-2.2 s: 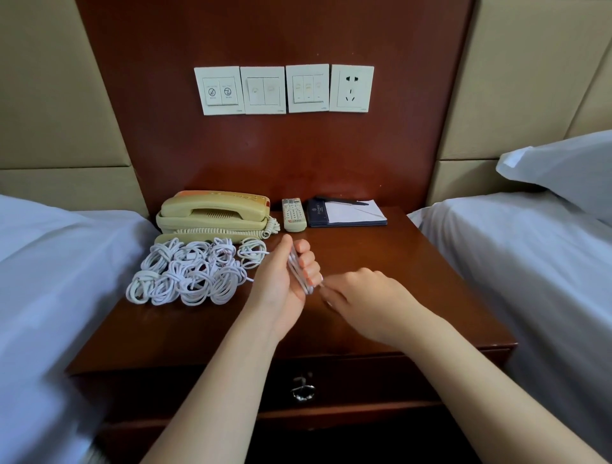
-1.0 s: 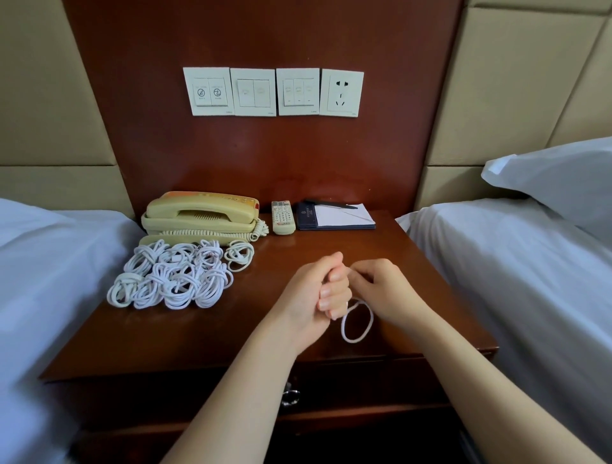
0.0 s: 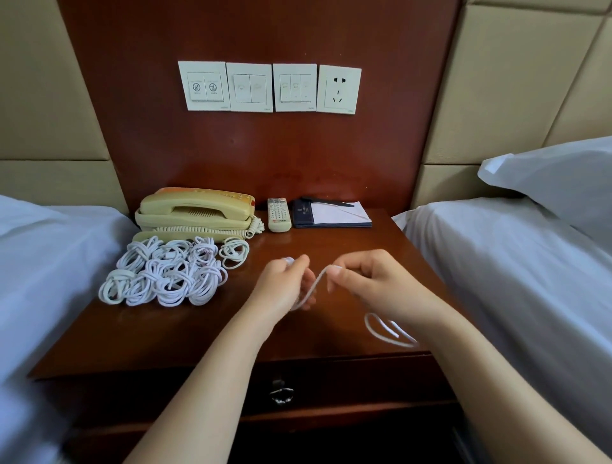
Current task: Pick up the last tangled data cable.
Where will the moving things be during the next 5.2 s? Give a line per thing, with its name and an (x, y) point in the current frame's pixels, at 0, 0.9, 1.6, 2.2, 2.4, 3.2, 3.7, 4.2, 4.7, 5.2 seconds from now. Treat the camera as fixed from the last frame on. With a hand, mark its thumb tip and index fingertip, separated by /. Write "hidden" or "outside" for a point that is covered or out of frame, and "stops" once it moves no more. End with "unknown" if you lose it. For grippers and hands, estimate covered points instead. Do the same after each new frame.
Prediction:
white data cable: (308, 287) (329, 295) (325, 284) (322, 279) (328, 292) (297, 257) (294, 282) (318, 282) (274, 264) (318, 295)
left hand: (303, 253)/(312, 280) (326, 247)/(340, 287) (299, 238)/(327, 258) (311, 250)/(315, 276) (321, 256)/(320, 286) (265, 226)/(287, 253) (288, 249)/(286, 270) (309, 241)/(309, 274) (251, 233)/(246, 267) (318, 256)/(300, 282)
right hand: (327, 265)/(333, 293) (327, 252)/(328, 286) (330, 246)/(329, 275) (327, 242)/(343, 279) (337, 239)/(337, 258) (311, 284)/(316, 301) (295, 273)/(305, 290) (315, 251)/(319, 287) (266, 291)/(287, 306) (305, 269)/(329, 286)

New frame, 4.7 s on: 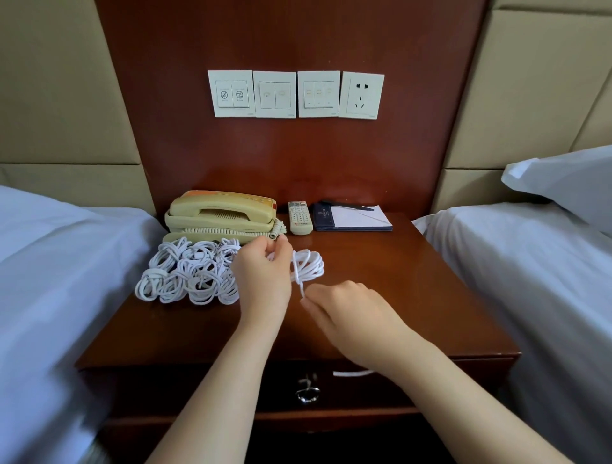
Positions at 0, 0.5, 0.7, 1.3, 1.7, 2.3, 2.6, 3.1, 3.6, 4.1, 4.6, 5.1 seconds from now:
white data cable: (302, 266) (346, 298) (353, 293) (303, 273) (350, 298) (321, 261) (327, 251) (330, 256) (332, 269) (322, 265) (328, 268) (331, 276)
left hand: (279, 235)/(275, 268) (344, 259)/(327, 284) (347, 252)/(339, 285) (281, 237)/(272, 266) (344, 258)/(329, 287) (313, 265)/(323, 269) (312, 222)/(335, 260) (320, 245)/(342, 264) (328, 259)/(342, 273) (319, 261)/(329, 275) (320, 260)/(342, 265) (324, 261)/(339, 281)
right hand: (296, 292)/(316, 307) (334, 272)/(357, 289) (352, 259)/(366, 290) (300, 300)/(321, 317) (337, 265)/(362, 289) (316, 276)/(344, 295) (320, 261)/(341, 290) (343, 257)/(342, 265) (329, 282)/(326, 282) (324, 284)/(329, 293) (329, 273)/(338, 284) (331, 288)/(335, 287)

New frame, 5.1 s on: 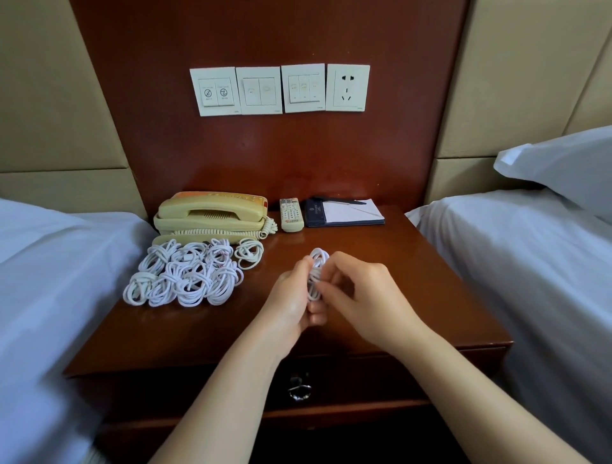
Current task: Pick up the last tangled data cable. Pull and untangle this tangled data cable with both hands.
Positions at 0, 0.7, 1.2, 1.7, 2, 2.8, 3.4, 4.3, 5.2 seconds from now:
white data cable: (317, 273) (316, 266) (290, 271) (248, 267) (248, 272) (251, 281) stops
wooden drawer with ring pull: (299, 384) (299, 384) (299, 384) (299, 384) (299, 384) (299, 384) (301, 382) outside outside
left hand: (312, 257)/(327, 277) (308, 248)/(333, 265) (288, 251)/(292, 273) (250, 274)/(241, 255) (248, 281)/(240, 248) (283, 417)/(278, 341) (244, 429)/(239, 363) outside outside
right hand: (318, 284)/(322, 283) (319, 274)/(327, 255) (296, 274)/(295, 271) (255, 272)/(260, 272) (258, 272)/(258, 272) (358, 392)/(348, 380) (305, 398)/(314, 384) outside outside

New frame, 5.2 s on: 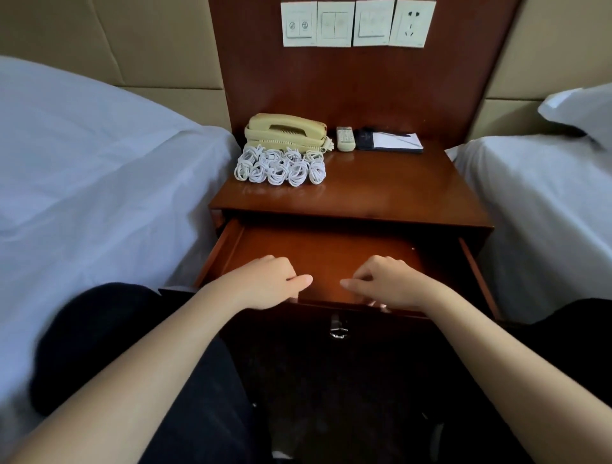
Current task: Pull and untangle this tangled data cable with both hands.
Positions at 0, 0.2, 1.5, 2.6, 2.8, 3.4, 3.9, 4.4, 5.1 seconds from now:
white data cable: (317, 172) (317, 172) (330, 185) (305, 237) (293, 251) (275, 254) (261, 255) stops
wooden drawer with ring pull: (338, 326) (331, 312) stops
coiled white cable: (297, 173) (297, 173) (311, 176) (277, 236) (265, 246) (253, 243) (244, 245) (242, 237) (242, 237)
left hand: (313, 274)/(293, 303) (314, 255)/(302, 282) (318, 180)/(320, 164) (283, 229)/(284, 223) (272, 236)/(270, 234) (250, 232)/(253, 228) (236, 249)/(244, 236) (252, 212)/(255, 216) (252, 165)/(255, 154)
right hand: (338, 279)/(357, 301) (333, 257)/(344, 275) (326, 172)/(331, 173) (303, 226)/(314, 222) (287, 241)/(302, 239) (272, 245)/(282, 246) (266, 253)/(270, 251) (272, 217)/(273, 222) (278, 164)/(289, 175)

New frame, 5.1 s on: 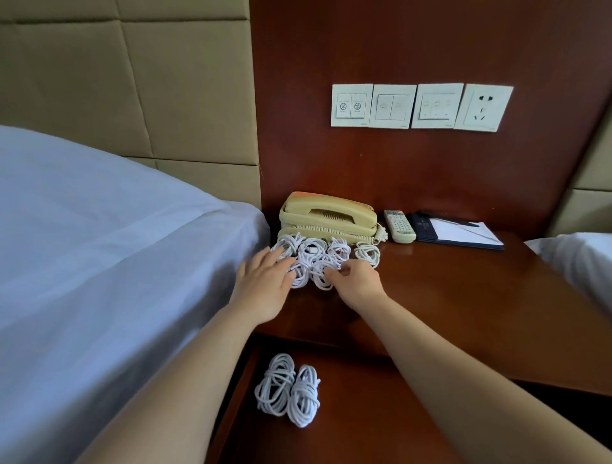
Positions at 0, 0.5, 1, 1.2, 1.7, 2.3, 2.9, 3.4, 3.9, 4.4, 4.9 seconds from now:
coiled white cable: (298, 275) (314, 283) (322, 306) (333, 314) (356, 407) (334, 395) stops
coiled white cable: (324, 274) (341, 285) (353, 304) (367, 312) (431, 396) (387, 413) (363, 405) (368, 396) stops
small coiled white cable: (279, 270) (279, 270) (279, 270) (279, 270) (279, 270) (279, 270) (279, 270) (279, 270) (281, 267) (284, 268) (296, 284)
coiled off-white cable: (367, 255) (367, 255) (367, 255) (367, 255) (367, 255) (367, 255) (367, 255) (367, 255) (367, 256) (365, 258) (368, 282)
left hand: (292, 267)/(294, 249) (312, 273)/(314, 270) (332, 298)/(315, 280) (343, 307)/(344, 291) (375, 402)/(376, 378) (348, 377)/(340, 350) (333, 383)/(336, 341) (328, 313)/(327, 318) (286, 272)/(269, 262) (285, 275)/(281, 261) (306, 289)/(283, 280)
right hand: (326, 266)/(337, 278) (340, 279)/(349, 280) (348, 291)/(361, 295) (361, 298)/(375, 305) (424, 383)/(440, 387) (377, 398)/(402, 404) (367, 399)/(370, 390) (373, 320)/(372, 331) (364, 255)/(379, 258) (354, 257)/(376, 251) (380, 279)/(385, 280)

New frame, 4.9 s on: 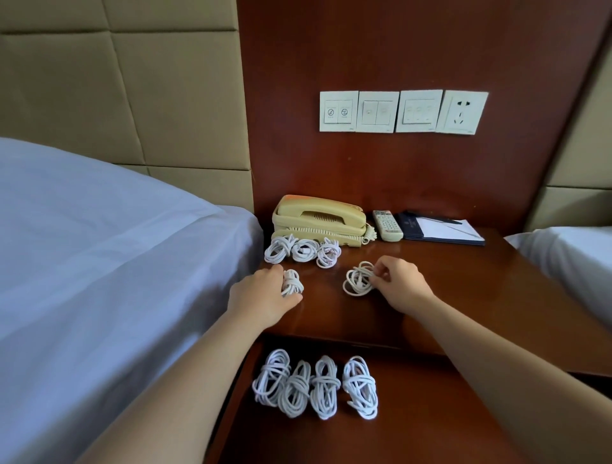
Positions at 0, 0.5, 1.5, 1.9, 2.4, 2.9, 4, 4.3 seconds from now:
small coiled white cable: (291, 283) (300, 283) (404, 397) (401, 398) (385, 398) stops
coiled off-white cable: (360, 279) (389, 312) (444, 411) (433, 410) (421, 412) stops
round coiled white cable: (305, 250) (305, 250) (305, 250) (305, 250) (305, 250) (305, 250) (328, 280) (349, 299)
coiled pinkish-white cable: (329, 253) (329, 253) (329, 253) (329, 253) (329, 253) (329, 253) (355, 280) (391, 303)
left hand: (301, 288)/(279, 280) (311, 285)/(287, 292) (417, 377)/(406, 365) (403, 380)/(397, 380) (399, 377)/(389, 377) (313, 270)/(307, 274) (329, 277)/(327, 284) (351, 301)/(338, 305)
right hand: (370, 276)/(375, 277) (401, 303)/(407, 306) (448, 391)/(450, 385) (442, 393)/(442, 390) (428, 374)/(426, 380) (365, 275)/(366, 283) (351, 272)/(359, 272) (385, 292)/(392, 291)

